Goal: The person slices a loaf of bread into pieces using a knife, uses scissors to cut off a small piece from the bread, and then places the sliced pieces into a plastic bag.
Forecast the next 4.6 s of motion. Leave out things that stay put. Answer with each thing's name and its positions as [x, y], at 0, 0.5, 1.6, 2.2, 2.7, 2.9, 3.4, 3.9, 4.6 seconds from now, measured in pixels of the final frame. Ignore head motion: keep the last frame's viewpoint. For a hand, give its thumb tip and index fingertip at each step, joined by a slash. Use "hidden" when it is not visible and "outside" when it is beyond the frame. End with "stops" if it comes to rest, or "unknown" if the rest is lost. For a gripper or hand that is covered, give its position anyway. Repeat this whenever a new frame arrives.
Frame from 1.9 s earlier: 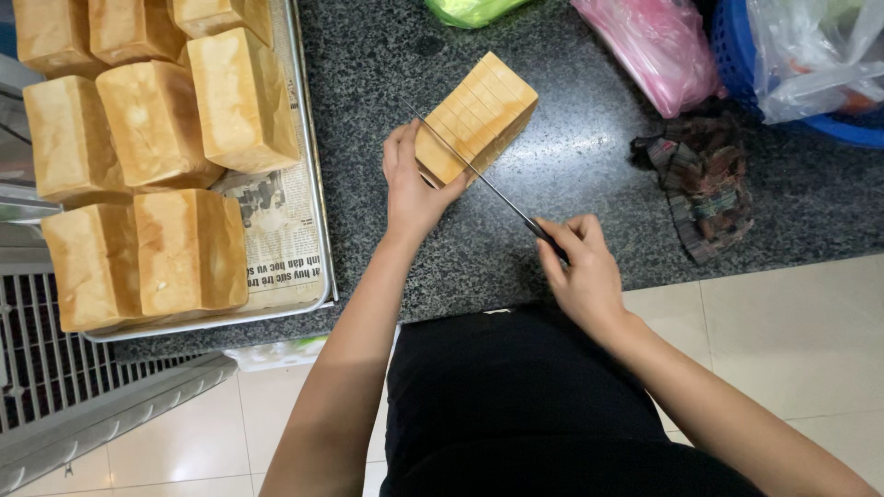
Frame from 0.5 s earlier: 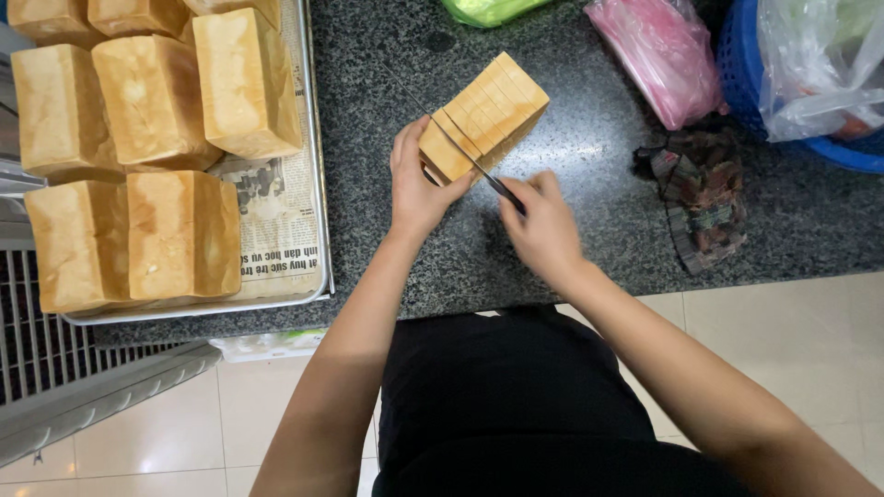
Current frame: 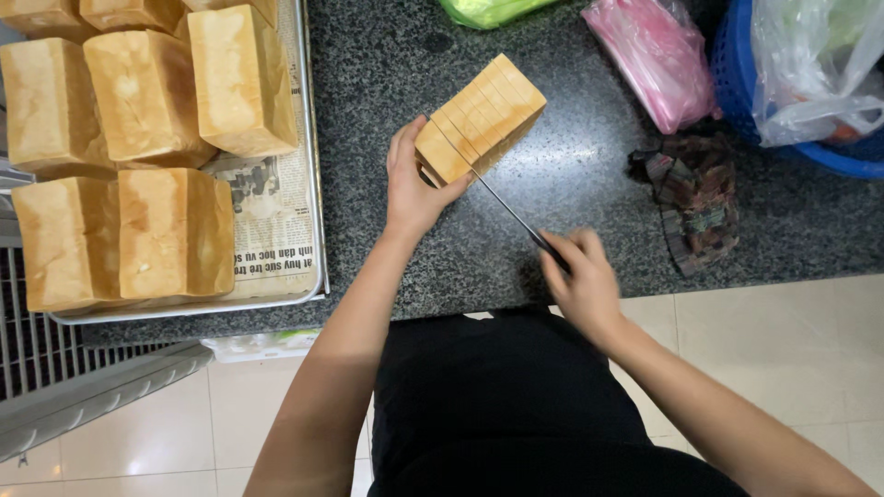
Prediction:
black-handled bread knife: [511, 213] [522, 228] [488, 196] [487, 190] [501, 215] [509, 227] [511, 225] [496, 216] [500, 225]
left hand: [469, 178]/[421, 117] [469, 178]/[419, 119] [469, 182]/[414, 122] [468, 182]/[409, 119] [433, 153]/[399, 143] [432, 151]/[399, 138] [430, 148]/[405, 132] [425, 146]/[395, 136] [421, 140]/[397, 127]
right hand: [542, 253]/[545, 232] [552, 272]/[555, 248] [517, 234]/[518, 215] [510, 221]/[509, 205] [528, 255]/[530, 232] [536, 268]/[540, 246] [541, 265]/[542, 242] [527, 255]/[529, 233] [532, 266]/[532, 243]

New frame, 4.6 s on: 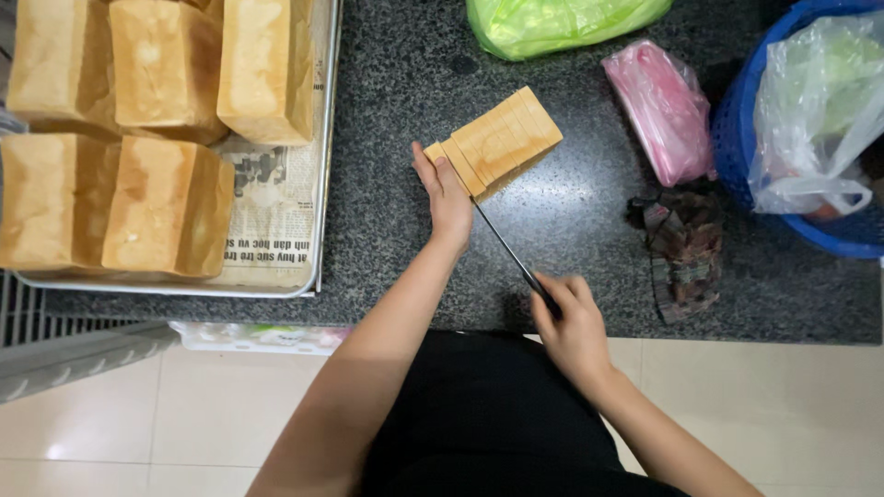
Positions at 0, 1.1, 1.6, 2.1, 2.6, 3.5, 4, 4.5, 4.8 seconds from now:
sliced bread loaf: [497, 141] [497, 141] [497, 141] [497, 141] [497, 141] [483, 151] [419, 210] [418, 207] [420, 200]
black-handled bread knife: [507, 248] [479, 218] [472, 212] [488, 218] [608, 201] [597, 199] stops
left hand: [438, 158]/[416, 142] [439, 162]/[418, 144] [438, 163]/[415, 146] [439, 162]/[421, 148] [487, 202]/[439, 118] [406, 157]/[427, 169] [354, 219]/[387, 217] [349, 216]/[381, 213] [357, 212]/[390, 214]
right hand: [531, 292]/[534, 270] [497, 247]/[501, 228] [485, 232]/[488, 216] [522, 277]/[527, 258] [619, 238]/[628, 222] [552, 116]/[533, 129] [439, 225]/[435, 181] [433, 220]/[428, 187] [441, 221]/[437, 189]

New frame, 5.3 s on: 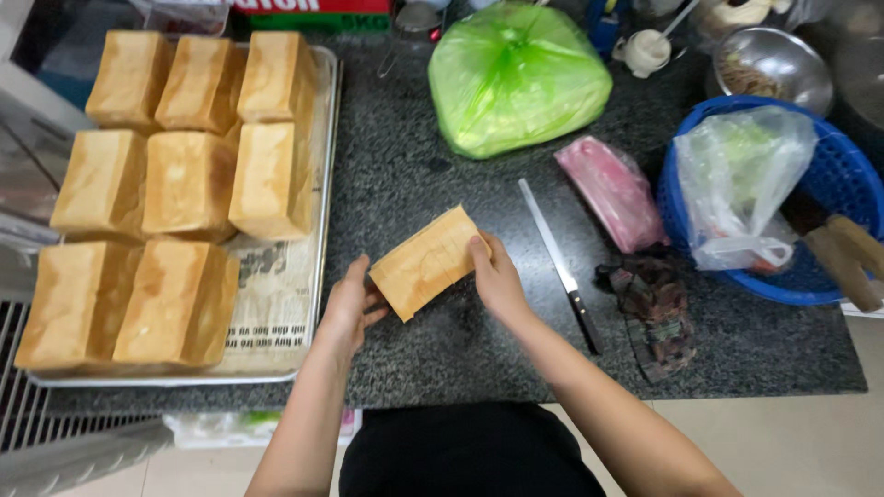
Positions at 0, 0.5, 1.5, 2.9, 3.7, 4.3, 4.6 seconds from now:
sliced bread loaf: [427, 262] [434, 244] stops
green-handled scissors: hidden hidden hidden [429, 407] [429, 407] outside [426, 441]
orange plastic utensil basket: hidden hidden [429, 426] outside [484, 472] [484, 472] [502, 450]
left hand: [363, 259]/[380, 269] [371, 294]/[369, 289] [261, 478]/[299, 448] [374, 477]/[394, 468] outside/[356, 486] outside/[413, 494] [427, 466]/[423, 462]
right hand: [478, 242]/[477, 235] [496, 276]/[495, 265] [443, 415]/[446, 391] outside [440, 389]/[445, 387] outside [482, 471]/[491, 443]

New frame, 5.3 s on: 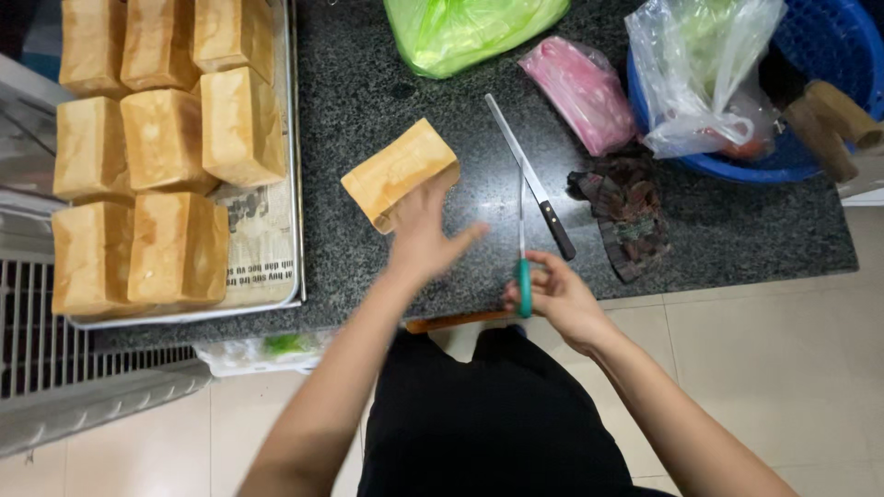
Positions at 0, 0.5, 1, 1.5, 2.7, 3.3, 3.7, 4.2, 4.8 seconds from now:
sliced bread loaf: [401, 174] [401, 177] [409, 183] [406, 187] stops
green-handled scissors: [524, 251] [521, 244] [477, 192] [473, 189] [479, 195] [481, 193] [495, 208] [460, 172] [461, 174]
left hand: [485, 231]/[450, 183] [453, 165]/[442, 126] [440, 171]/[422, 135] [438, 176]/[420, 140] [440, 176]/[420, 142] stops
right hand: [518, 295]/[518, 261] [505, 244]/[516, 229] [475, 212]/[486, 196] [473, 210]/[481, 194] [485, 220]/[483, 206] [483, 217]/[483, 205] [502, 228]/[498, 220] [457, 194]/[465, 188] [458, 200]/[462, 186]

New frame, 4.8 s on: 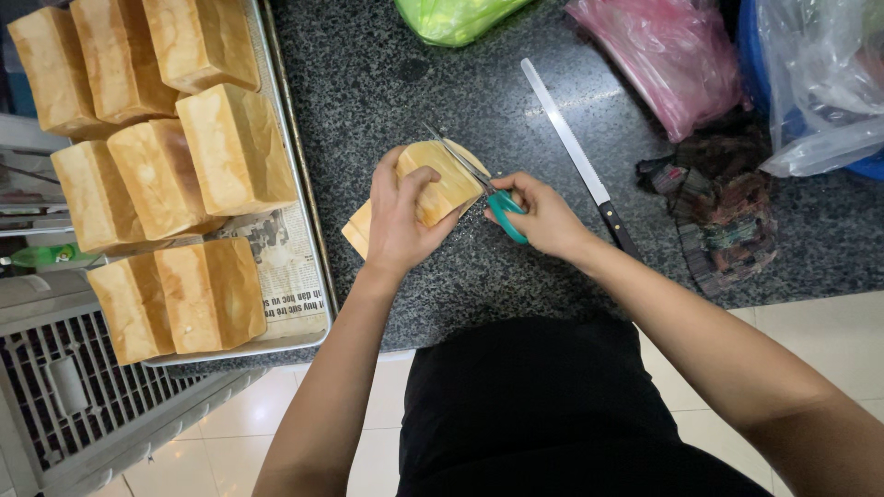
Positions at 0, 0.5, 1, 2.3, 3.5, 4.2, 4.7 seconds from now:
sliced bread loaf: [421, 191] [423, 191] [417, 199] [382, 238] [386, 231] [388, 224] [389, 221]
green-handled scissors: [488, 189] [526, 179] [537, 182] [493, 189] stops
left hand: [463, 207]/[433, 174] [457, 208]/[428, 175] [450, 220]/[413, 188] [401, 266]/[355, 248] [406, 257]/[360, 239] [416, 249]/[372, 227] [413, 249]/[367, 226]
right hand: [486, 216]/[490, 190] [534, 211]/[542, 176] [552, 218]/[559, 180] [431, 209]/[432, 213] [439, 212]/[445, 208] [445, 201]/[455, 193] [453, 186]/[448, 194]

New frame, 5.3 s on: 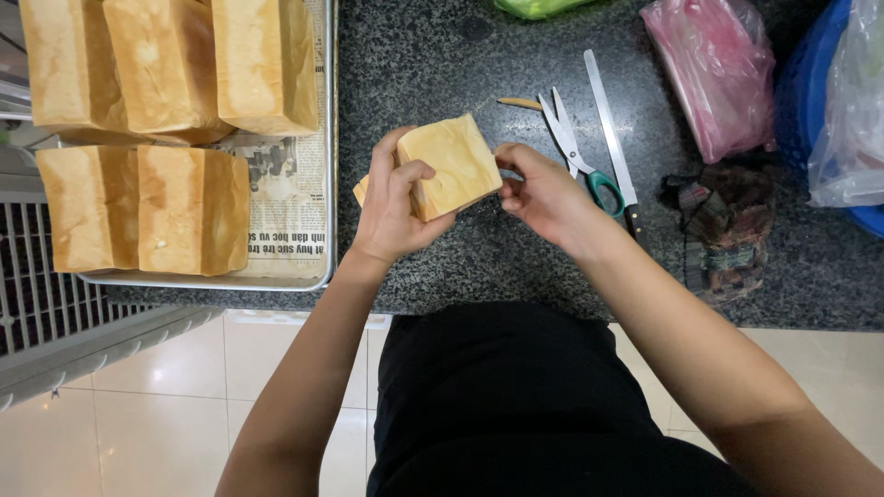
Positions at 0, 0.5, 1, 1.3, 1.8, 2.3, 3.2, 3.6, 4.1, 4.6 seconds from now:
sliced bread loaf: [441, 168] [446, 169] [446, 169] [444, 174] [378, 183] [399, 161] [401, 171] [399, 173] [385, 211] [385, 211]
left hand: [454, 203]/[427, 164] [463, 207]/[438, 167] [477, 210]/[440, 144] [356, 189]/[368, 172] [338, 211]/[300, 163] [310, 224]/[286, 186] [317, 156]/[362, 147] [310, 148]/[366, 136] [650, 183]/[651, 113] [623, 142]/[621, 122]
right hand: [506, 150]/[500, 156] [557, 150]/[560, 142] [499, 154]/[499, 135] [491, 145]/[502, 125] [463, 151]/[434, 170] [421, 158]/[415, 158] [435, 106]/[411, 122] [439, 111]/[407, 138] [675, 69]/[574, 101] outside

